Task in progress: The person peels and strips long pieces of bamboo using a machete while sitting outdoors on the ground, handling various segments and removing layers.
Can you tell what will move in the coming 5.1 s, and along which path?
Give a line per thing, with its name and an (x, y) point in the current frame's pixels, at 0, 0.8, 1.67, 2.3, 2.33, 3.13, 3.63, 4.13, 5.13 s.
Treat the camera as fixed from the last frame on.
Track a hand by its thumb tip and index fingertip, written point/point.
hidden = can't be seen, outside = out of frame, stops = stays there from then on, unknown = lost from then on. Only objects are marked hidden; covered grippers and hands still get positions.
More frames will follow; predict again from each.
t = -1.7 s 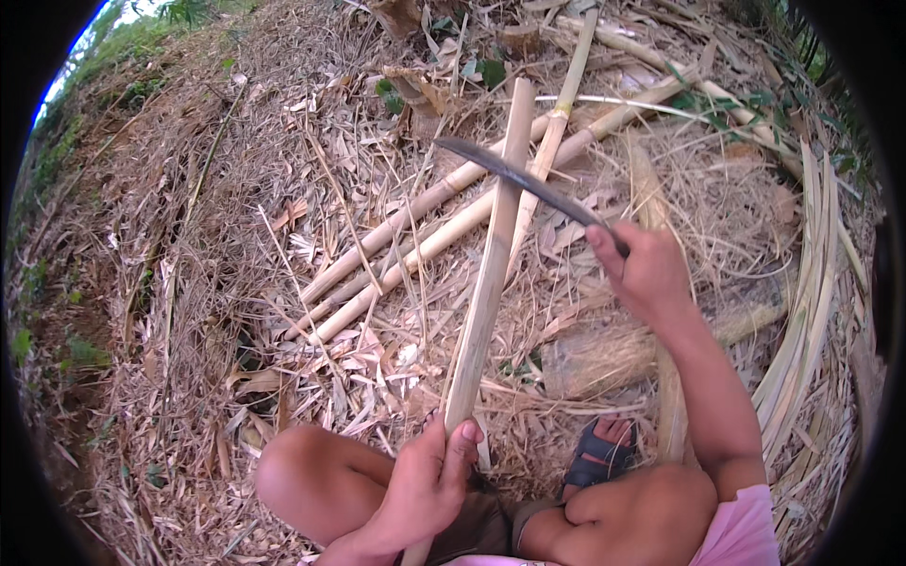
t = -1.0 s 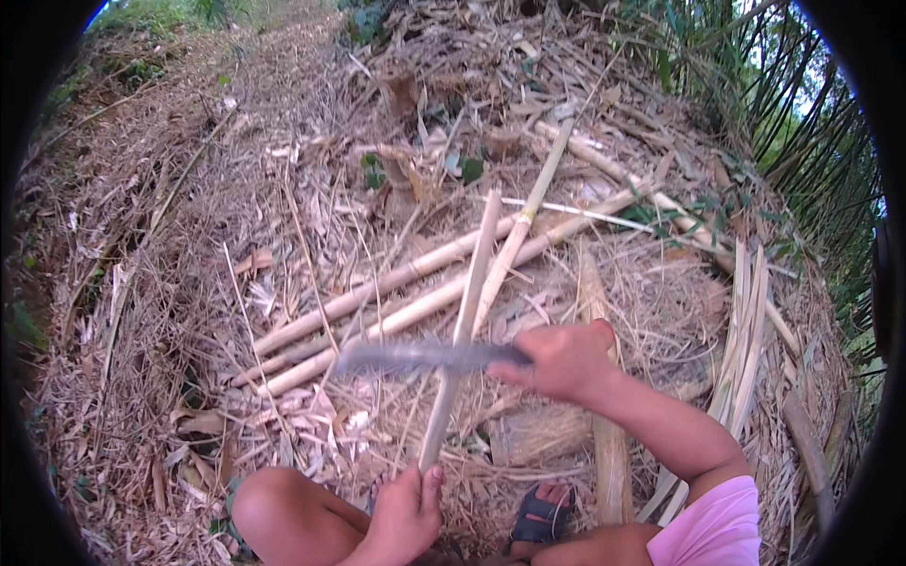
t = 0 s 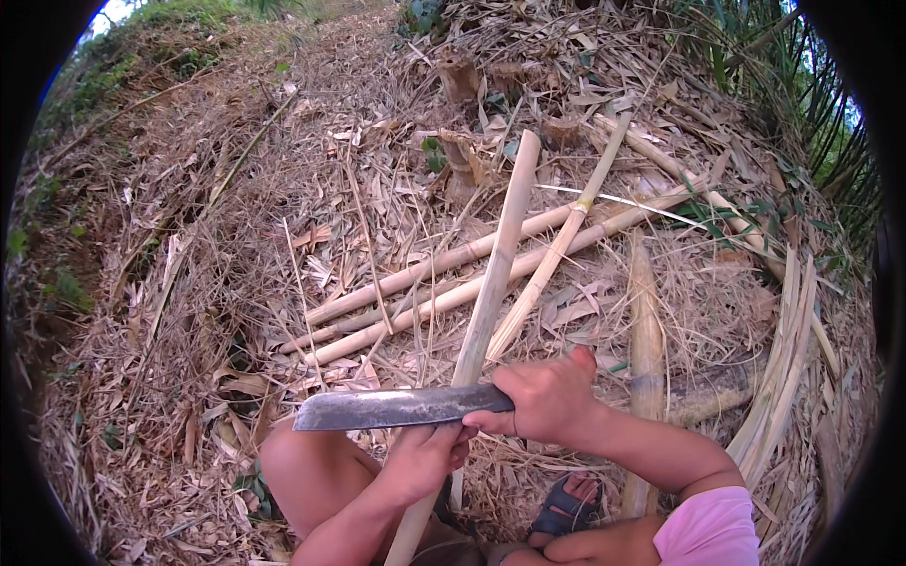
machete with red handle: (439, 405) (494, 319) (461, 329) (439, 403) (441, 404) (438, 410) (591, 220) (440, 418) (622, 183)
long split bamboo slat: (473, 351) (459, 354) (457, 353) (464, 345) (467, 346) (468, 352) (465, 361) (466, 349) (526, 358)
left hand: (460, 413)/(471, 423) (454, 419)/(461, 431) (441, 436)/(455, 448) (449, 420)/(463, 437) (452, 418)/(466, 435) (453, 427)/(464, 436) (441, 444)/(458, 460) (435, 395)/(464, 419) (471, 445)/(483, 476)
right hand: (469, 417)/(515, 395) (519, 355)/(562, 342) (498, 340)/(541, 333) (466, 421)/(515, 388) (469, 419)/(518, 387) (457, 430)/(513, 405) (612, 255)/(627, 293) (468, 429)/(517, 403) (632, 206)/(643, 247)

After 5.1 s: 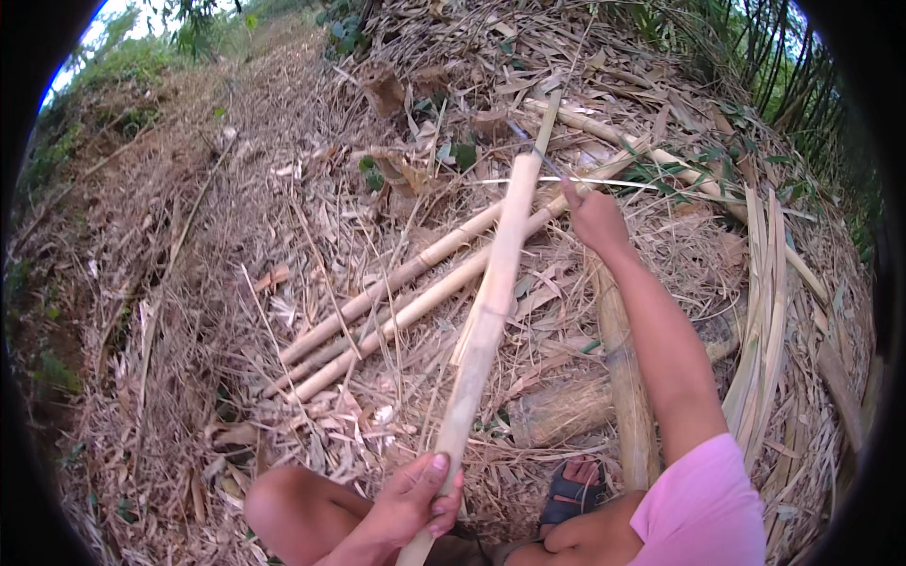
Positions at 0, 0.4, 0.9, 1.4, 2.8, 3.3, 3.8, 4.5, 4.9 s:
machete with red handle: (549, 164) (539, 237) (522, 308) (502, 315) (433, 351) (451, 385) (474, 382) (412, 358) (398, 365)
long split bamboo slat: (477, 361) (426, 356) (426, 356) (209, 325) (249, 295) (386, 273) (337, 278) (361, 367) (364, 381)
left hand: (441, 457)/(462, 484) (437, 431)/(438, 449) (413, 418)/(447, 424) (191, 371)/(253, 392) (146, 203)/(172, 191) (422, 363)/(417, 359) (329, 381)/(338, 383) (334, 516)/(344, 526) (350, 500)/(363, 506)
right hand: (564, 185)/(584, 222) (550, 244)/(551, 290) (514, 315)/(531, 334) (505, 333)/(509, 341) (436, 401)/(445, 401) (430, 407)/(438, 418) (455, 411)/(453, 404) (401, 396)/(404, 384) (386, 396)/(392, 400)

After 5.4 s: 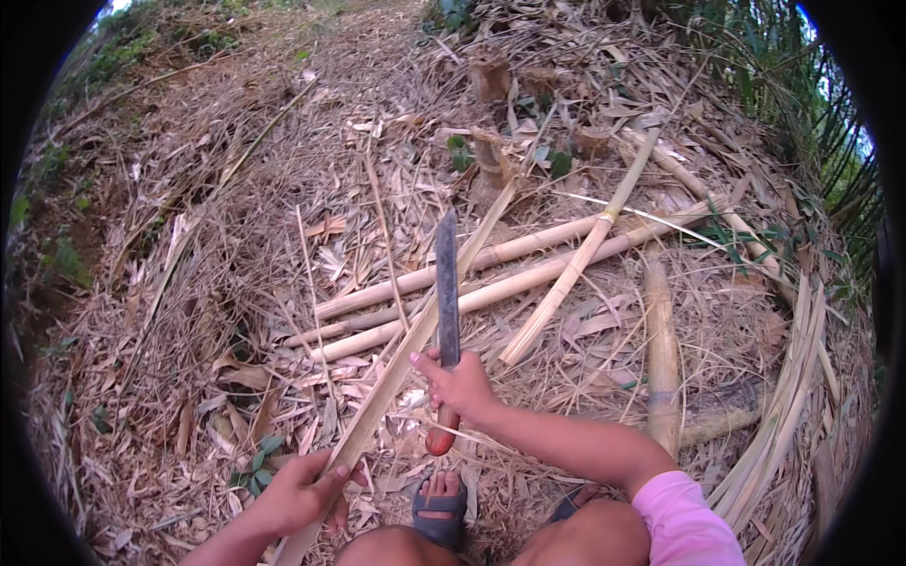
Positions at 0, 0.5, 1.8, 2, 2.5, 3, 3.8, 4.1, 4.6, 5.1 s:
machete with red handle: (449, 325) (416, 295) (354, 400) (393, 337) (416, 300) (399, 335) (406, 311) (449, 269) (442, 274) (460, 276)
long split bamboo slat: (394, 375) (340, 349) (344, 334) (333, 348) (343, 345) (352, 349) (343, 341) (342, 336) (352, 343) (340, 348)
left hand: (348, 467)/(360, 480) (265, 508)/(200, 418) (163, 488)/(217, 459) (166, 490)/(218, 461) (175, 495)/(229, 468) (188, 510)/(236, 479) (175, 481)/(223, 463) (169, 450)/(218, 444) (191, 474)/(239, 467) (188, 461)/(229, 456)
right hand: (413, 360)/(425, 366) (379, 324)/(394, 331) (390, 409)/(404, 371) (424, 359)/(442, 345) (437, 329)/(457, 338) (440, 333)/(457, 326) (428, 326)/(451, 342) (457, 302)/(480, 320) (447, 301)/(468, 323) (469, 289)/(476, 333)

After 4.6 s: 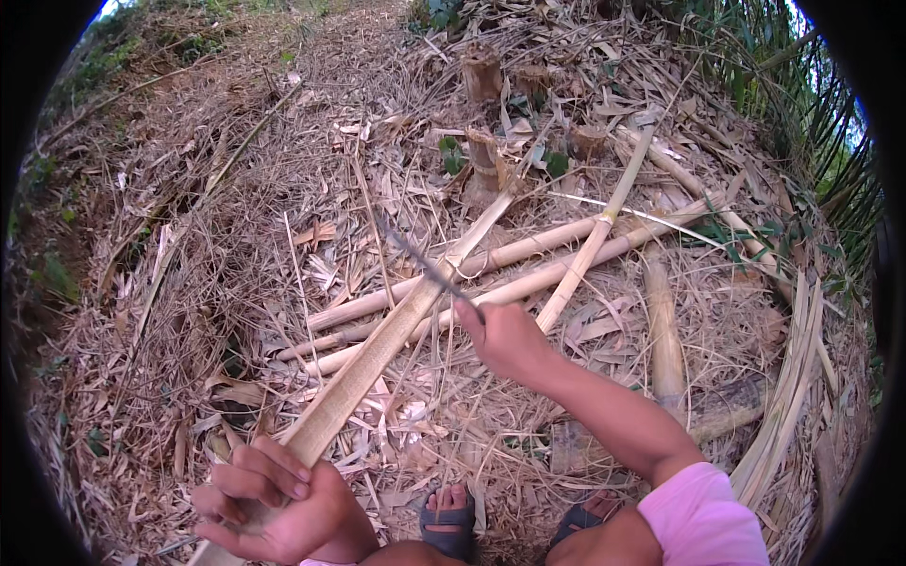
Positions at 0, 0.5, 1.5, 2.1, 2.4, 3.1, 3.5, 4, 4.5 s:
machete with red handle: (446, 284) (463, 285) (471, 290) (389, 382) (465, 279) (488, 287) (484, 297) (504, 270) (486, 271)
long split bamboo slat: (361, 372) (347, 375) (350, 380) (372, 362) (348, 361) (358, 365) (349, 362) (344, 359) (346, 350)
left hand: (199, 525)/(249, 513) (193, 506)/(236, 497) (195, 506)/(237, 493) (205, 532)/(255, 519) (180, 489)/(220, 481) (190, 496)/(232, 495) (184, 484)/(223, 485) (185, 471)/(213, 459) (182, 470)/(220, 470)
right hand: (453, 313)/(474, 334) (474, 298)/(481, 343) (493, 316)/(513, 321) (444, 389)/(473, 377) (488, 308)/(501, 330) (501, 319)/(520, 318) (501, 315)/(519, 314) (521, 294)/(541, 295) (499, 293)/(514, 299)

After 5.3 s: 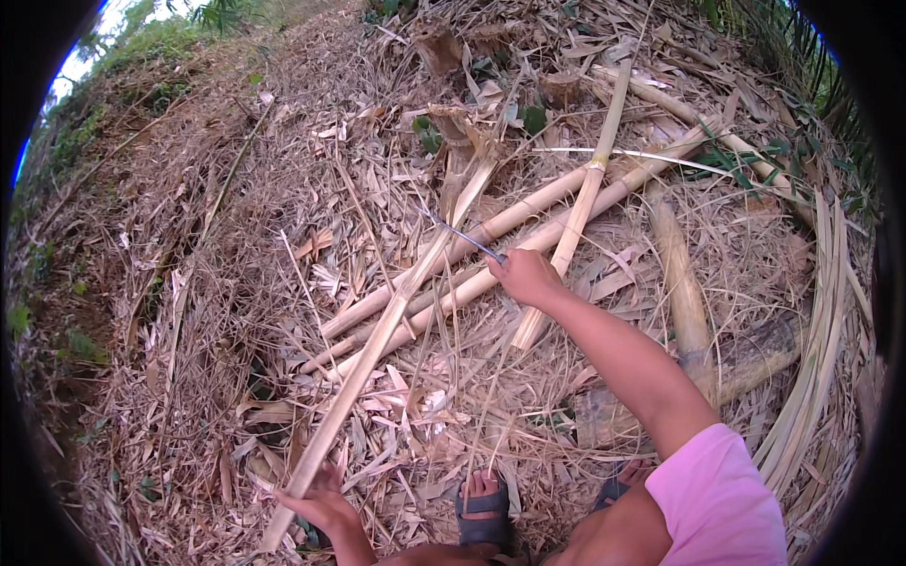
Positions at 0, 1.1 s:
machete with red handle: (478, 246) (472, 306)
long split bamboo slat: (375, 347) (436, 337)
left hand: (271, 493)/(299, 473) (418, 374)/(431, 403)
right hand: (491, 261)/(511, 272) (493, 321)/(511, 306)

